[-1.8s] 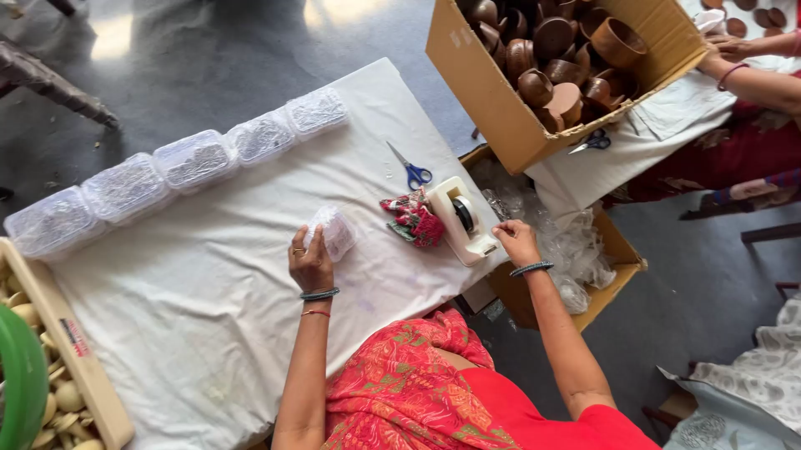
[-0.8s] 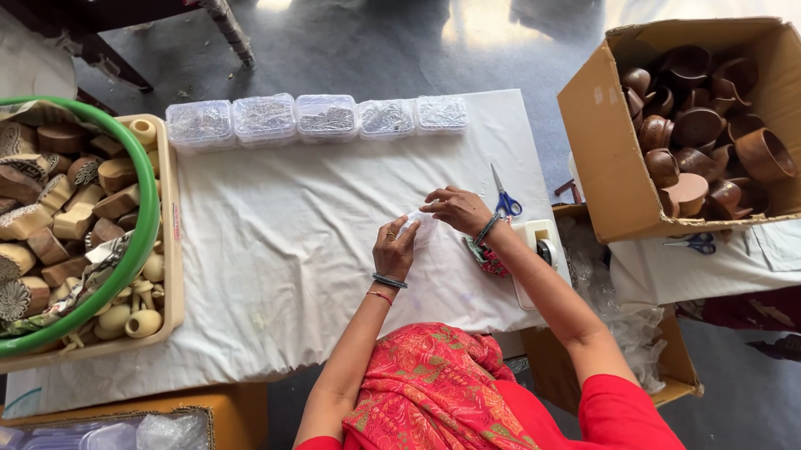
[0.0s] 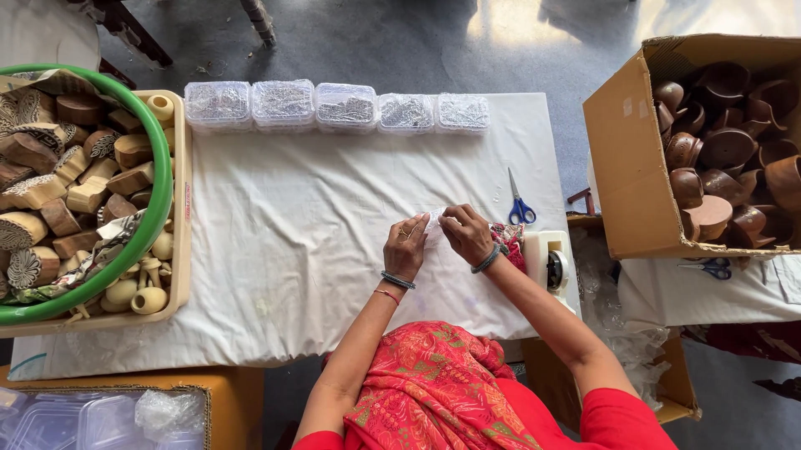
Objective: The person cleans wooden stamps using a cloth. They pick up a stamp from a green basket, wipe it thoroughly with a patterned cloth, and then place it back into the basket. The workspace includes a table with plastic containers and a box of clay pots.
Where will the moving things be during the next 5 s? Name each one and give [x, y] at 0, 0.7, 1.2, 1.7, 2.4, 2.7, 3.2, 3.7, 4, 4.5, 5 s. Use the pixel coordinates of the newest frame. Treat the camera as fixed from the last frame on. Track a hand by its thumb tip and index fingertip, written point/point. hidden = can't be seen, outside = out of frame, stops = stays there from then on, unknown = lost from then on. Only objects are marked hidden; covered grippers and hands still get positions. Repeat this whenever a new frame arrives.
left hand: [426, 233]/[428, 212] [424, 236]/[436, 214] [420, 224]/[438, 209] [419, 225]/[438, 210] [413, 228]/[434, 212] [417, 235]/[435, 220] [424, 238]/[441, 224] [428, 239]/[441, 227] [428, 238]/[442, 226] [427, 232]/[427, 227] [427, 236]/[429, 230]
right hand: [440, 224]/[441, 219] [515, 249]/[515, 241] [565, 300]/[564, 300] [571, 305]/[570, 309] [572, 334]/[574, 336] [525, 272]/[521, 277] [438, 215]/[440, 223] [440, 216]/[446, 226] [440, 219]/[450, 230] [446, 237]/[450, 239] [450, 217]/[451, 217]

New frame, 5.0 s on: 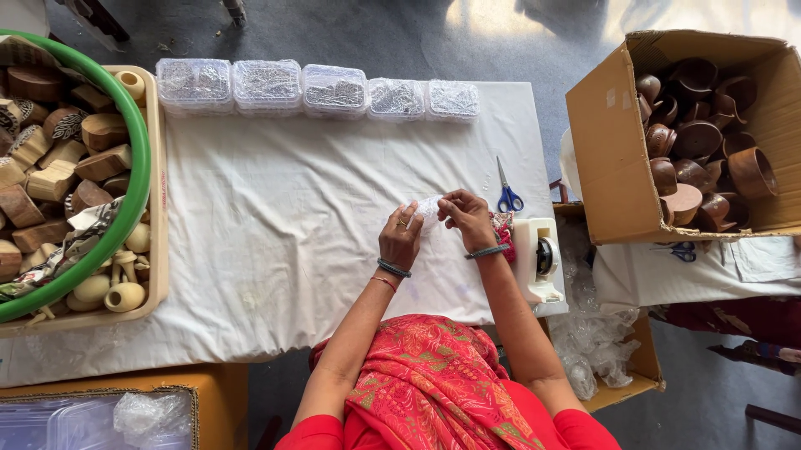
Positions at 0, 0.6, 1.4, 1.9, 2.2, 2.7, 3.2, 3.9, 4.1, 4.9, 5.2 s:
right hand: [441, 202]/[442, 202] [444, 193]/[441, 195] [443, 209]/[441, 204] [450, 215]/[446, 209] [450, 198]/[445, 187] [445, 206]/[442, 191] [434, 208]/[435, 203] [441, 229]/[438, 218] [450, 229]/[451, 206] [467, 219]/[454, 212] [457, 212]/[452, 204]

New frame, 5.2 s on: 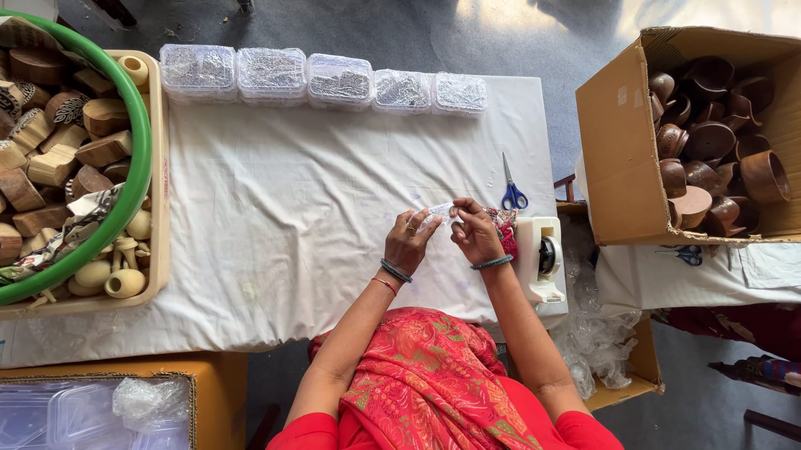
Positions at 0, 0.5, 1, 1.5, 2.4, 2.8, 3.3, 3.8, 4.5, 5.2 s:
left hand: [423, 230]/[440, 216] [426, 230]/[442, 218] [429, 232]/[443, 222] [431, 230]/[438, 216] [420, 214]/[430, 199] [412, 213]/[403, 186] [402, 200]/[408, 190] [420, 208]/[425, 198] [430, 205]/[425, 192] [430, 218]/[437, 215]
right hand: [463, 211]/[458, 203] [445, 206]/[445, 205] [451, 214]/[452, 214] [446, 219]/[460, 189] [429, 216]/[442, 187] [428, 216]/[444, 193] [429, 216]/[445, 193] [431, 216]/[446, 193] [432, 214]/[447, 189] [487, 211]/[459, 196]

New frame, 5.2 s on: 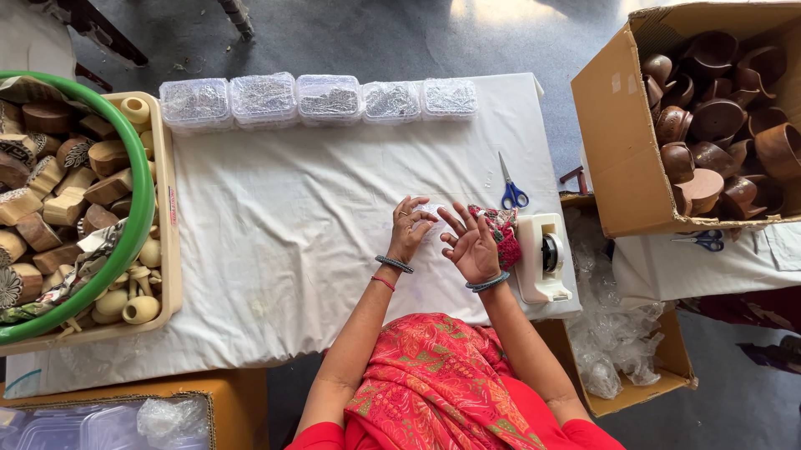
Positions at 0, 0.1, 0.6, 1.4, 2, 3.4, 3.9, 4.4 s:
left hand: [429, 226]/[436, 222] [431, 228]/[435, 222] [440, 237]/[436, 225] [436, 230]/[433, 226] [436, 231]/[431, 228] [431, 247]/[434, 230] [431, 242]/[435, 231] [428, 239]/[433, 230]
right hand: [483, 215]/[454, 203] [485, 215]/[451, 204] [487, 214]/[459, 224] [482, 217]/[457, 230] [443, 237]/[440, 238] [441, 216]/[440, 222] stops

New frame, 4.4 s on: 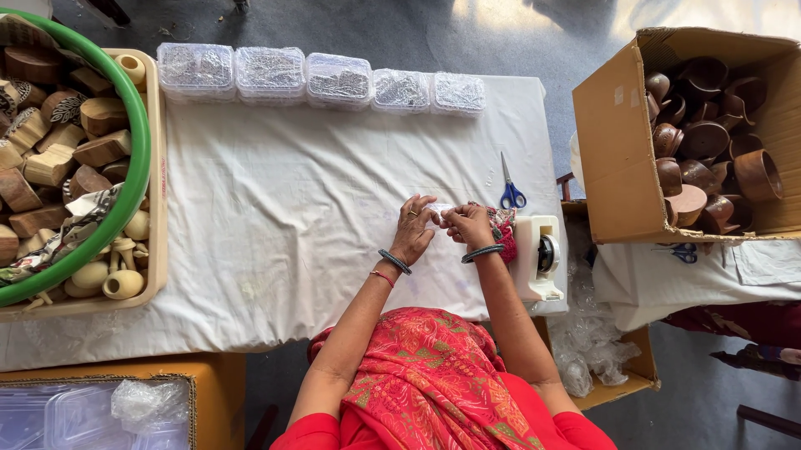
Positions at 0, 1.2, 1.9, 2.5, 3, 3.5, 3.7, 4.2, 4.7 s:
small clear plastic box wrapped in film: [438, 214] [438, 215] [438, 212] [424, 208] [423, 206] [437, 206] stops
left hand: [429, 232]/[435, 223] [431, 224]/[433, 217] [426, 217]/[433, 198] [413, 214]/[407, 171] [398, 191]/[404, 184] [430, 201]/[433, 188] [434, 203]/[437, 194] stops
right hand: [443, 211]/[445, 216] [442, 223]/[453, 223] [434, 218]/[446, 225] [428, 219]/[436, 183] [432, 214]/[436, 186] [442, 215]/[446, 184] [442, 214]/[448, 184] [466, 225]/[481, 195] [545, 279]/[545, 278]

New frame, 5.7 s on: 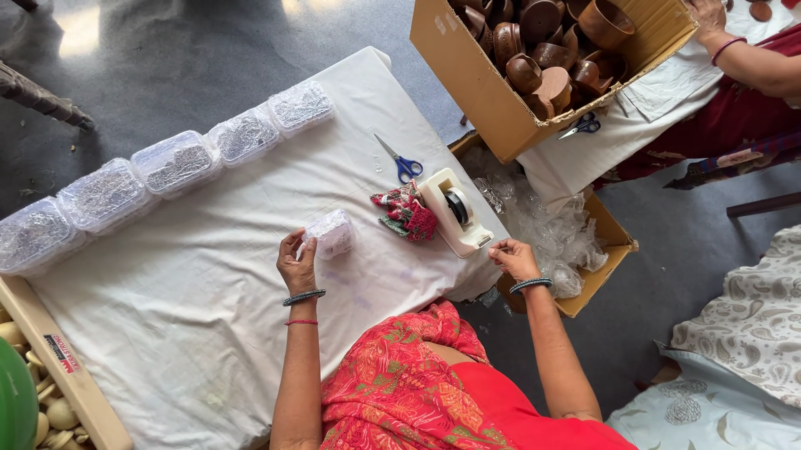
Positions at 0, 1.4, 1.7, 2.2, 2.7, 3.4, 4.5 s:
small clear plastic box wrapped in film: [329, 235] [333, 253] [336, 251] [333, 242] [321, 233] [315, 241] [315, 236]
left hand: [316, 239]/[304, 230] [335, 255]/[320, 248] [337, 255]/[320, 247] [320, 250]/[304, 244] [291, 236]/[280, 229] [278, 249]/[272, 242] [288, 237]/[283, 239]
right hand: [490, 249]/[492, 249] [339, 244]/[347, 238] [342, 242]/[353, 233] [337, 238]/[360, 232] [340, 243]/[340, 217] [398, 258]/[397, 249] [486, 234]/[486, 229]

